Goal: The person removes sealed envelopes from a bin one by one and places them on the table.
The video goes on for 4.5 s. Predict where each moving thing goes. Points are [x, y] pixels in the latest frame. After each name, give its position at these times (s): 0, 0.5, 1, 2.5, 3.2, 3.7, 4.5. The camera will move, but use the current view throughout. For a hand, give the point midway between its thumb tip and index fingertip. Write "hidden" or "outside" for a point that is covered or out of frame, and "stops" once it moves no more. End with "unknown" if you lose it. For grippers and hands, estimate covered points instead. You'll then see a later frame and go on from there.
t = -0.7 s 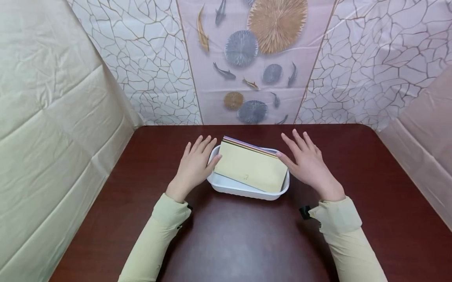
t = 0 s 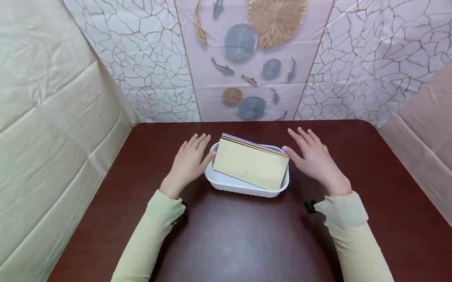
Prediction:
white plastic bin: [247, 172] [247, 172] [247, 172] [252, 161] [253, 160] [253, 165] [249, 169]
left hand: [217, 144] [215, 156] [224, 184] [225, 158] [231, 149] [232, 148] [235, 147]
right hand: [290, 139] [284, 136] [270, 146] [279, 148] [282, 154] [283, 164] [281, 174]

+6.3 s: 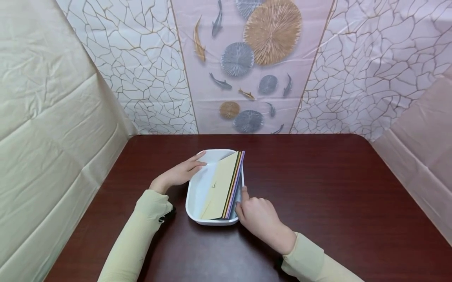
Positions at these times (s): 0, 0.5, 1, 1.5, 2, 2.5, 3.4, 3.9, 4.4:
left hand: [209, 165] [200, 161] stops
right hand: [246, 194] [250, 177] [234, 175] [228, 184] [232, 169] [232, 167] [223, 156] [222, 150] [231, 147]

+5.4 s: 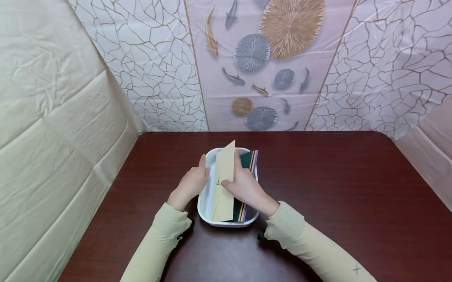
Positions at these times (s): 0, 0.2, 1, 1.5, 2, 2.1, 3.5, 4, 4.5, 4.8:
cream envelope: [224, 183] [224, 183] [223, 181] [226, 175] [249, 150] [257, 144] [280, 153] [275, 158] stops
right hand: [236, 164] [236, 164] [230, 175] [235, 167] [259, 144] [266, 139] [289, 148] [284, 150] [288, 150] [288, 153]

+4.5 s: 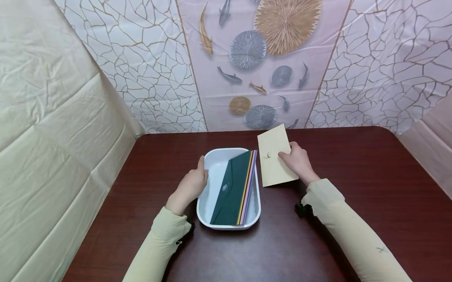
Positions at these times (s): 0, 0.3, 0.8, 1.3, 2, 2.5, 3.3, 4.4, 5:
white plastic bin: [229, 189] [229, 189] [229, 189] [229, 189] [229, 189] [229, 189] [224, 191] [209, 201] [209, 201]
cream envelope: [277, 156] [276, 156] [273, 158] [273, 158] [270, 160] stops
dark green envelope: [233, 188] [233, 188] [233, 188] [233, 188] [233, 188] [233, 188] [229, 190] [213, 203] [213, 202]
left hand: [210, 163] [210, 163] [210, 163] [210, 163] [210, 162] [210, 163] [207, 165] [193, 174] [192, 173]
right hand: [288, 149] [288, 152] [286, 157] [285, 158] [282, 160] [282, 158] [278, 150] [236, 163] [235, 163]

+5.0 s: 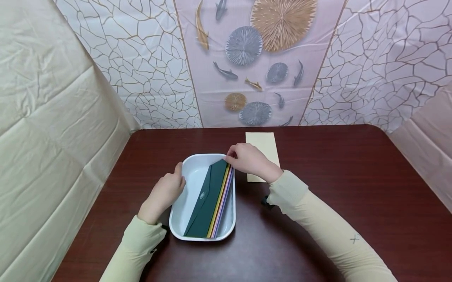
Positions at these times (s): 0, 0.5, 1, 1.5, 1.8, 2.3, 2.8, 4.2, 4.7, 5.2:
dark green envelope: [208, 197] [203, 197] [199, 197] [193, 194] [193, 195] [193, 195] [193, 194] [217, 177] [248, 177] [275, 188]
right hand: [230, 159] [221, 154] [207, 158] [199, 170] [199, 177] [200, 184] [202, 188] [233, 174] [269, 177] [299, 189]

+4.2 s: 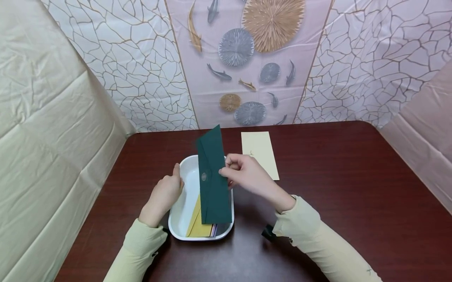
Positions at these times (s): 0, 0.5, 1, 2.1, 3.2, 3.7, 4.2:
dark green envelope: [213, 176] [244, 175] [271, 185] [270, 227] stops
right hand: [229, 173] [264, 174] [294, 184] [289, 221] [289, 225] stops

